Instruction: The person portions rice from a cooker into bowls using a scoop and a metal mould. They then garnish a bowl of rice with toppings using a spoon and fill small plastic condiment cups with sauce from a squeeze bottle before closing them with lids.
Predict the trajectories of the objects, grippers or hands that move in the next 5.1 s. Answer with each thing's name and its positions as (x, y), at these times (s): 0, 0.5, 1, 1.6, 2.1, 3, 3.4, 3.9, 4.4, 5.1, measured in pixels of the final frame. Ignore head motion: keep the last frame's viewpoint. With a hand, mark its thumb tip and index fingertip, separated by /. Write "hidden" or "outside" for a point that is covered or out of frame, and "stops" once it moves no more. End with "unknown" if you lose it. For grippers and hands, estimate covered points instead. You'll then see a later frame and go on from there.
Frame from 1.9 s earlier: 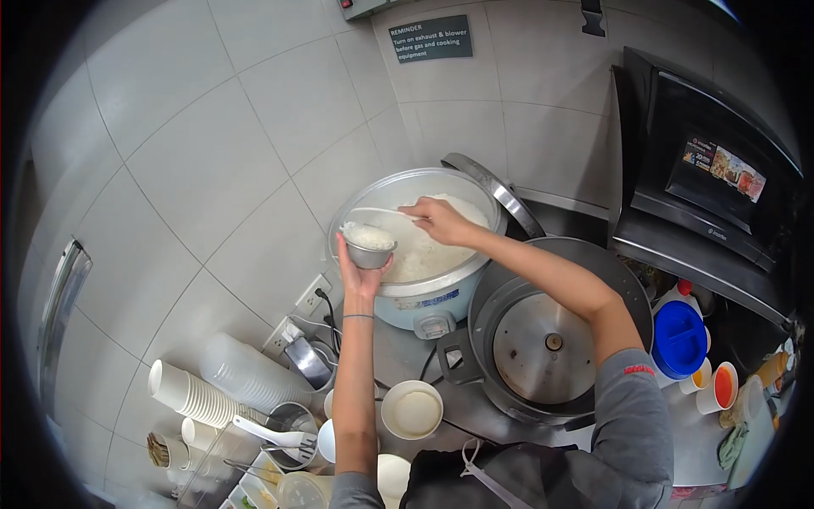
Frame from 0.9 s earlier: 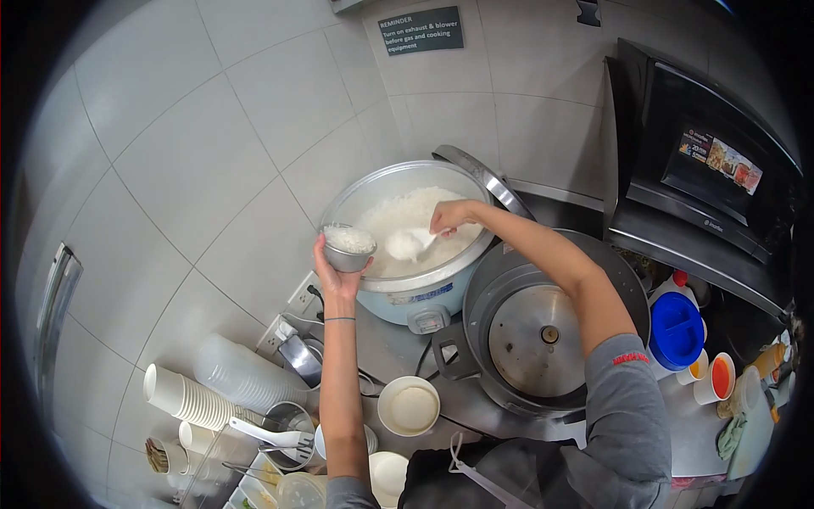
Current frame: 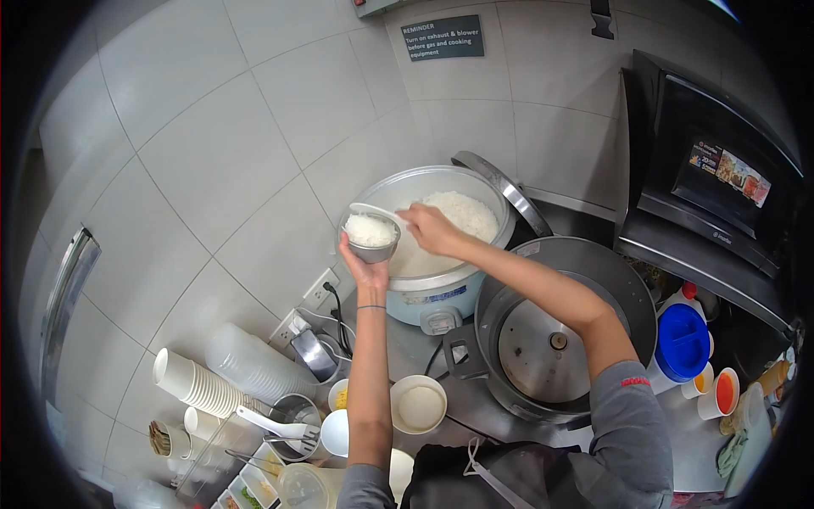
white rice paddle: (388, 215) (374, 227) (340, 331) (361, 468) (399, 489) (380, 485) (334, 504) (252, 452) hidden hidden
metal rice mould: (371, 238) (367, 261) (325, 326) (345, 471) (397, 485) outside outside (320, 507) (277, 431) (300, 430)
left hand: (340, 234)/(360, 218) (327, 247)/(359, 236) (293, 324)/(299, 304) (307, 484)/(325, 456) (398, 489)/(375, 472) outside outside outside/(300, 499) (257, 428)/(265, 423) (231, 484)/(224, 472)
right hand: (411, 230)/(395, 216) (413, 226)/(383, 220) (356, 337)/(343, 335) (374, 474)/(354, 462) (420, 501)/(398, 481) (398, 492)/(399, 484) outside/(373, 505) (278, 453)/(277, 443) (275, 376)/(272, 366) (505, 174)/(504, 190)

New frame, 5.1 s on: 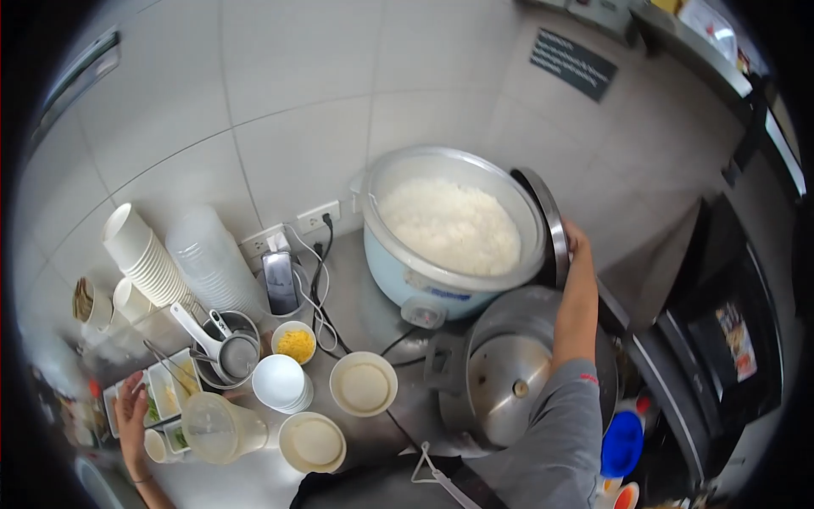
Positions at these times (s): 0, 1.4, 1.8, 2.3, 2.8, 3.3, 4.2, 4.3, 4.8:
white paper bowl: (364, 383) (364, 383) (364, 383) (364, 383) (364, 383) (364, 383) outside outside hidden
metal rice cooker lid: (547, 224) (482, 186) (458, 199) (462, 203) (456, 208) (453, 202) hidden hidden hidden
left hand: (142, 396)/(137, 376) (345, 210)/(350, 187) (283, 295)/(298, 258) (206, 450)/(205, 410) (267, 508)/(265, 481) (298, 472)/(302, 474) unknown
right hand: (553, 214)/(543, 227) (471, 170)/(470, 151) (451, 182)/(448, 164) (459, 183)/(458, 163) (455, 187)/(452, 169) (375, 308)/(384, 302) (193, 501)/(189, 497) outside/(160, 508) unknown

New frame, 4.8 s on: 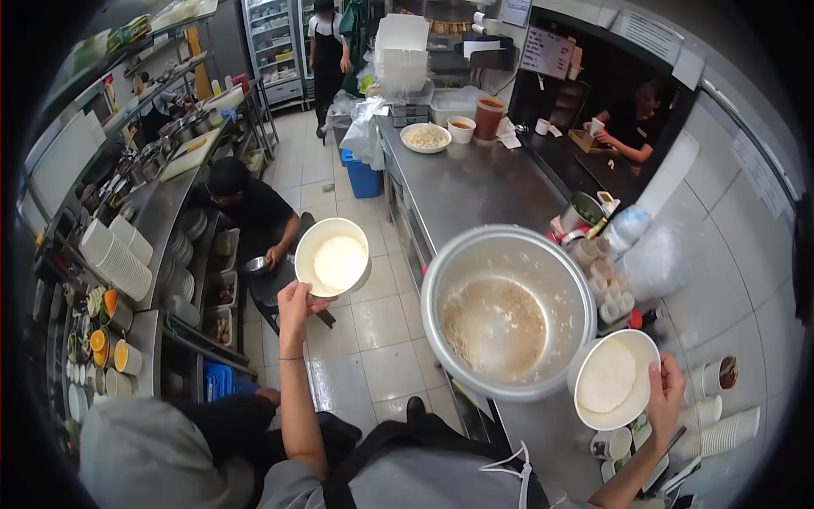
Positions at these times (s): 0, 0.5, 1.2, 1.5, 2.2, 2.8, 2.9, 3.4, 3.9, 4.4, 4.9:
white paper bowl: (332, 257) (270, 204) (226, 232) (180, 238) (148, 247) (148, 247) hidden hidden hidden hidden hidden
white paper bowl: (616, 379) (500, 217) (336, 153) (256, 174) (163, 209) (161, 203) (161, 203) hidden hidden hidden hidden
white paper order slip: hidden (482, 23) (482, 23) (482, 23) (482, 23) (482, 23) (482, 23) (484, 28) (474, 23) (541, 87) (532, 124)
left hand: (307, 283)/(318, 285) (249, 218)/(257, 218) (211, 238)/(216, 239) (173, 243)/(175, 246) (173, 248)/(177, 246) (232, 260)/(239, 263) (244, 242)/(250, 245) (325, 183)/(330, 186) (347, 169)/(352, 172) (381, 163)/(384, 168) (397, 169)/(398, 175)
right hand: (656, 362)/(650, 359) (537, 191)/(536, 192) (350, 132)/(349, 132) (271, 155)/(270, 156) (171, 208)/(177, 204) (293, 133)/(296, 130) (339, 92)/(345, 89) (479, 37)/(490, 33) (476, 25)/(481, 26) (542, 85)/(545, 85) (534, 123)/(535, 120)

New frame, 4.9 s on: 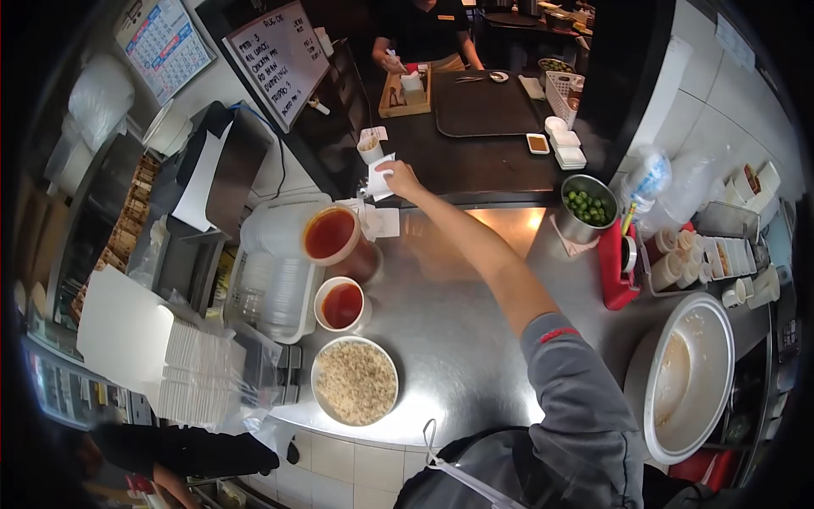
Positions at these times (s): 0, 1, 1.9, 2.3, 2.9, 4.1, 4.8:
white paper order slip: (380, 178) (360, 165) stops
white bowl of fried rice: (355, 380) (357, 380) (408, 385) (406, 379) (583, 417) (699, 411) (695, 416)
small plastic spoon: hidden hidden hidden hidden hidden (746, 331) (756, 400)
left hand: (375, 451)/(385, 450) (312, 397)/(316, 389) (376, 442)/(383, 430) (402, 432)/(399, 400) outside/(548, 472) (686, 464)/(686, 423) (681, 471)/(682, 431)
right hand: (383, 176)/(378, 169) (389, 343)/(385, 351) (711, 475)/(711, 459) (733, 340)/(736, 340) (726, 328)/(724, 328) (756, 346)/(755, 340) unknown

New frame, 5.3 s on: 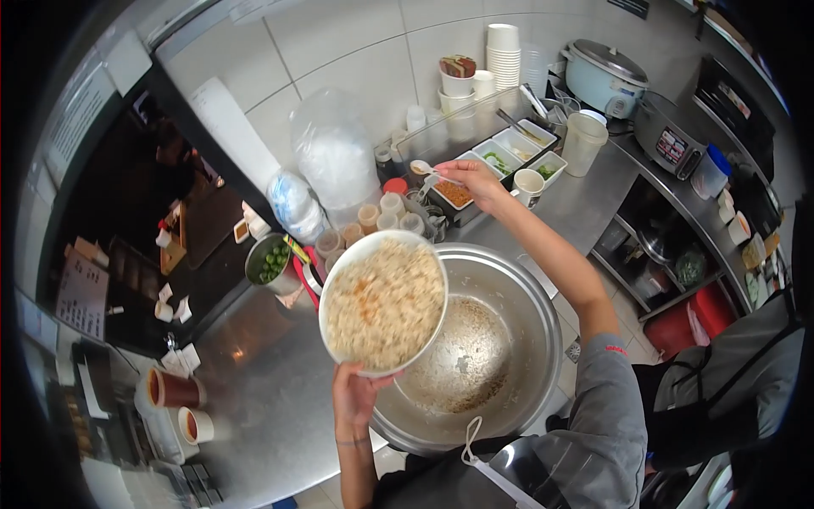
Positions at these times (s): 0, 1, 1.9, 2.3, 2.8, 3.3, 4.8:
white bowl of fried rice: (383, 303) (309, 413) (305, 412) (305, 412) (305, 412) (305, 412) (309, 400)
small plastic spoon: (430, 171) (457, 196) (457, 196) (457, 196) (457, 196) hidden hidden
large metal inner pot: (458, 349) (487, 332) (514, 295) (515, 286) (521, 282) (517, 289) (517, 289)
metal spoon: hidden hidden (533, 94) (533, 94) (500, 93) (410, 100) (316, 384)
left hand: (357, 361)/(365, 337) (326, 445)/(329, 432) (455, 336)/(429, 335) (455, 339)/(430, 338) (459, 335)/(437, 332) (425, 368)/(392, 364) (282, 435)/(276, 429)
right hand: (442, 171)/(437, 171) (531, 263)/(524, 239) (530, 117)/(531, 109) (535, 105)/(538, 108) (532, 80)/(534, 79) (473, 122)/(448, 107) (342, 384)/(315, 385)

